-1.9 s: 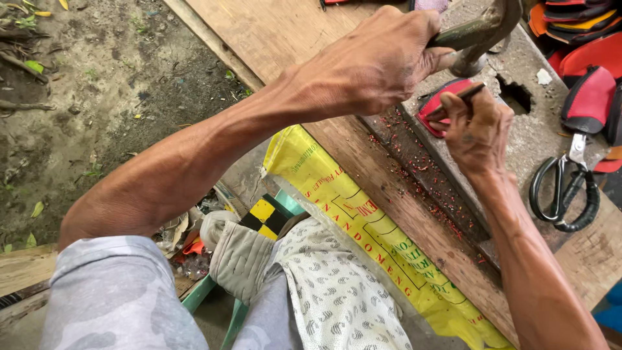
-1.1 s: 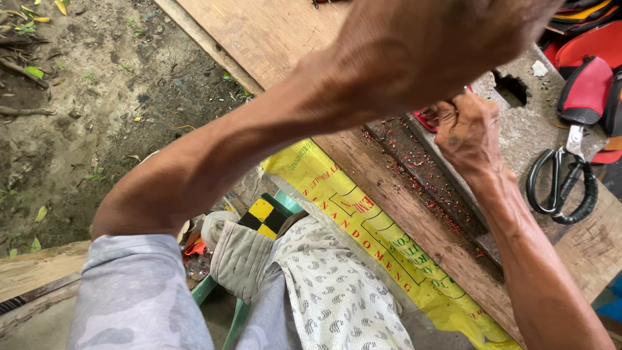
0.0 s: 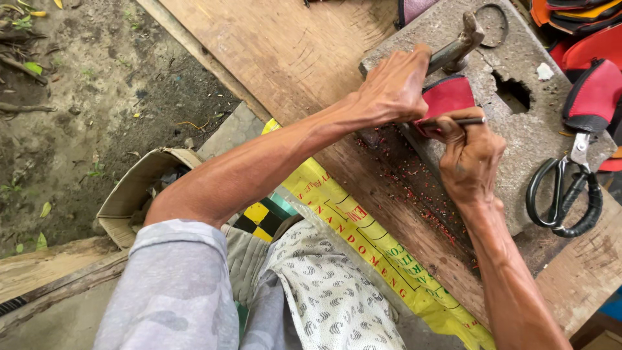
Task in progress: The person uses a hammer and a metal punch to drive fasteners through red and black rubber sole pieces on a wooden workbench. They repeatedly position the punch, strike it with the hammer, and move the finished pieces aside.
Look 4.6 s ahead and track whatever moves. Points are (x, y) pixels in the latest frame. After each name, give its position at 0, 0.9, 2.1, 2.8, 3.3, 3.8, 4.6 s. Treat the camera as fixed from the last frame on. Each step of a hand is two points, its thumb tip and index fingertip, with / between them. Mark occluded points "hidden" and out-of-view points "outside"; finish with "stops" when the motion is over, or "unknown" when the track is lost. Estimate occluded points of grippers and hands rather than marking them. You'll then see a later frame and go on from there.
claw hammer: (442, 58) (463, 28) (435, 70) (496, 58) (461, 74) (410, 90) (483, 31)
metal hole punch: (453, 121) (448, 109) (464, 105) (455, 104) (448, 110) (472, 99) (450, 101)
left hand: (413, 96)/(411, 71) (463, 58)/(463, 37) (427, 93)/(399, 85) (464, 86)/(448, 68) (442, 82)/(422, 83) (391, 102)/(380, 97) (478, 65)/(472, 47)
right hand: (446, 113)/(448, 119) (437, 106)/(437, 115) (455, 99)/(451, 108) (449, 108)/(447, 121) (448, 100)/(439, 111) (459, 96)/(454, 101) (443, 100)/(439, 109)

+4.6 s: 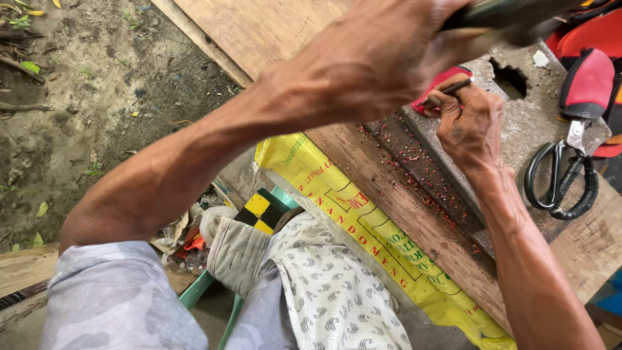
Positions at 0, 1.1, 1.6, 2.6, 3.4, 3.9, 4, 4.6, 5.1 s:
claw hammer: (481, 14) (415, 61) (405, 69) (405, 69) (453, 26) (442, 27) (440, 27) (428, 27) (429, 30)
metal hole punch: (449, 90) (462, 73) (507, 103) (469, 84) (440, 78) (444, 80) (445, 80) (450, 83) (441, 83)
red sole piece: (441, 88) (437, 88) (446, 94) (431, 100) (424, 100) stops
left hand: (476, 49)/(470, 32) (403, 73)/(383, 80) (396, 81)/(383, 72) (391, 82)/(382, 75) (442, 45)/(422, 44) (447, 61)/(432, 44) (440, 64)/(424, 47) (418, 57)/(397, 51) (489, 23)/(476, 10)
right hand: (443, 89)/(438, 99) (453, 64)/(446, 77) (515, 92)/(507, 100) (459, 78)/(453, 87) (430, 75)/(431, 87) (427, 92)/(424, 103) (423, 97)/(428, 101) (436, 79)/(441, 86) (427, 82)/(430, 91)

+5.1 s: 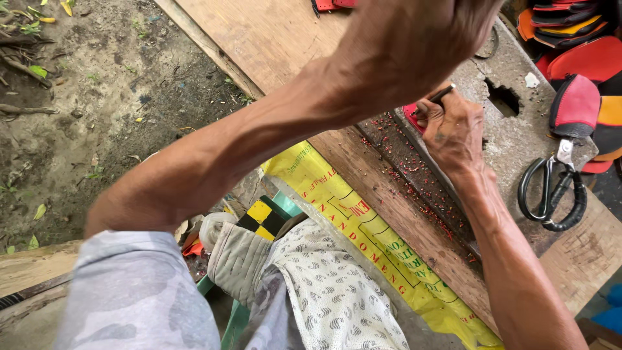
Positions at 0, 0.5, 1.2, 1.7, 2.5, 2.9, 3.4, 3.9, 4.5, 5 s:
claw hammer: (429, 47) (430, 49) (465, 57) (452, 51) (447, 63) (450, 64) (477, 83) (407, 85) (436, 35) (535, 17)
metal hole punch: (436, 97) (443, 97) (441, 96) (448, 106) (455, 106) (451, 110) (455, 105) (459, 99) (450, 101) (453, 103)
red sole piece: (416, 114) (416, 114) (416, 114) (416, 114) (416, 114) (416, 114) (416, 114) (446, 93) (441, 101) (441, 101)
left hand: (484, 43)/(472, 31) (433, 67)/(393, 66) (452, 59)/(453, 47) (451, 69)/(418, 63) (417, 76)/(403, 75) (445, 79)/(417, 72) (449, 92)/(427, 99) (393, 91)/(382, 87) (421, 57)/(411, 54) (468, 73)/(453, 61)
right hand: (424, 96)/(426, 105) (431, 94)/(434, 100) (428, 101)/(435, 109) (435, 101)/(440, 107) (442, 100)/(445, 110) (444, 104)/(442, 113) (444, 111)/(437, 114) (448, 93)/(446, 103) (443, 94)/(439, 104) (437, 98)/(434, 107)

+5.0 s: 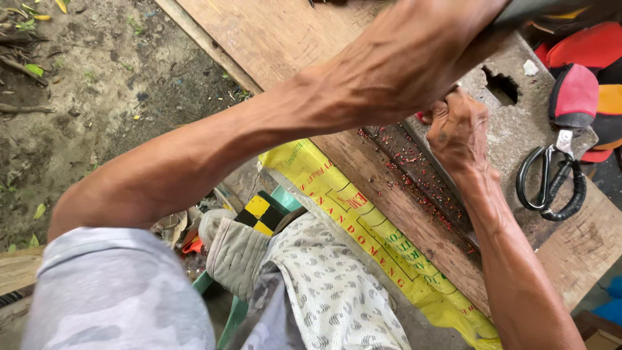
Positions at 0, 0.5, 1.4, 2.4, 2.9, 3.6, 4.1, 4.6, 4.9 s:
claw hammer: (530, 10) (440, 62) (434, 63) (418, 43) (429, 8) (455, 49) (438, 42) (439, 54) (439, 60)
metal hole punch: (449, 98) (452, 101) (465, 95) (445, 84) (441, 87) (432, 89) (442, 89) (436, 96) (432, 100)
red sole piece: (423, 116) (423, 116) (423, 116) (434, 81) (423, 86) stops
left hand: (462, 69)/(447, 56) (435, 79)/(406, 63) (420, 90)/(409, 87) (407, 81)/(399, 62) (444, 30)/(437, 2) (448, 61)/(433, 47) (432, 62)/(405, 51) (470, 53)/(445, 49) (417, 66)/(399, 66)
right hand: (433, 93)/(430, 102) (442, 98)/(445, 102) (455, 87)/(455, 90) (442, 79)/(441, 88) (434, 79)/(431, 90) (426, 83)/(428, 89) (434, 84)/(435, 81) (429, 87)/(427, 98) (428, 89)/(430, 92)

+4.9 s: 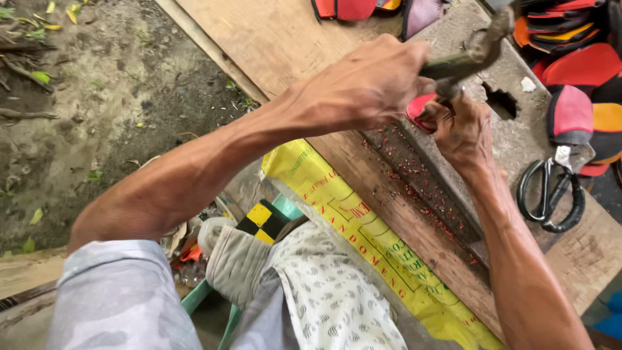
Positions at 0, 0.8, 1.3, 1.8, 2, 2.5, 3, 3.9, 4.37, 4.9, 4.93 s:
claw hammer: (445, 67) (407, 79) (402, 56) (469, 16) (459, 45) (459, 49) (443, 46) (445, 47) (377, 74) stops
metal hole punch: (436, 107) (478, 112) (445, 91) (440, 89) (438, 90) (440, 89) (450, 94) (446, 95) (458, 104) (453, 105) (452, 105)
left hand: (423, 72)/(405, 72) (395, 85)/(383, 75) (390, 67)/(380, 63) (446, 44)/(441, 31) (450, 64)/(428, 45) (448, 62)/(428, 45) (434, 70)/(414, 53) (421, 78)/(398, 71) (347, 87)/(358, 81) (354, 89)/(363, 80) (355, 89)/(364, 81)
right hand: (433, 96)/(434, 98) (471, 100)/(465, 107) (440, 88)/(432, 95) (429, 86)/(430, 95) (424, 89)/(427, 97) (426, 93)/(428, 95) (439, 92)/(443, 91) (440, 96)/(441, 102) (450, 102)/(448, 105) (445, 104)/(441, 109) (445, 104)/(440, 110)

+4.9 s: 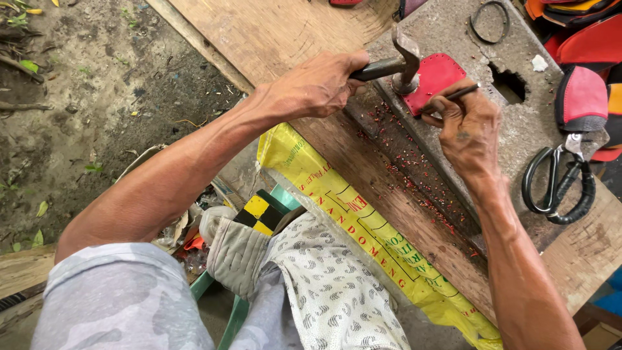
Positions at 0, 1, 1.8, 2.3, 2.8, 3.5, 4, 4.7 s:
claw hammer: (374, 70) (481, 9) (434, 58) (421, 113) (435, 100) (435, 100) (435, 100) (313, 41)
metal hole punch: (450, 97) (445, 95) (446, 97) (487, 109) (531, 122) outside outside outside
red sole piece: (433, 81) (433, 81) (433, 81) (554, 75) (524, 47) outside stops
red sole piece with black trim: (581, 98) (581, 98) (581, 98) (581, 98) (581, 98) (581, 98) (567, 107) (566, 103)
left hand: (350, 84)/(359, 76) (483, 43)/(469, 28) (413, 78)/(404, 63) (463, 116)/(457, 87) (486, 68)/(484, 48) (396, 4)/outside (443, 47)/(429, 41) (317, 52)/(307, 42)
right hand: (443, 96)/(438, 103) (436, 93)/(436, 102) (440, 98)/(439, 106) (543, 113)/(551, 95) (543, 98)/(538, 100) (614, 103)/(609, 99) (607, 90)/outside (592, 84)/(615, 80)

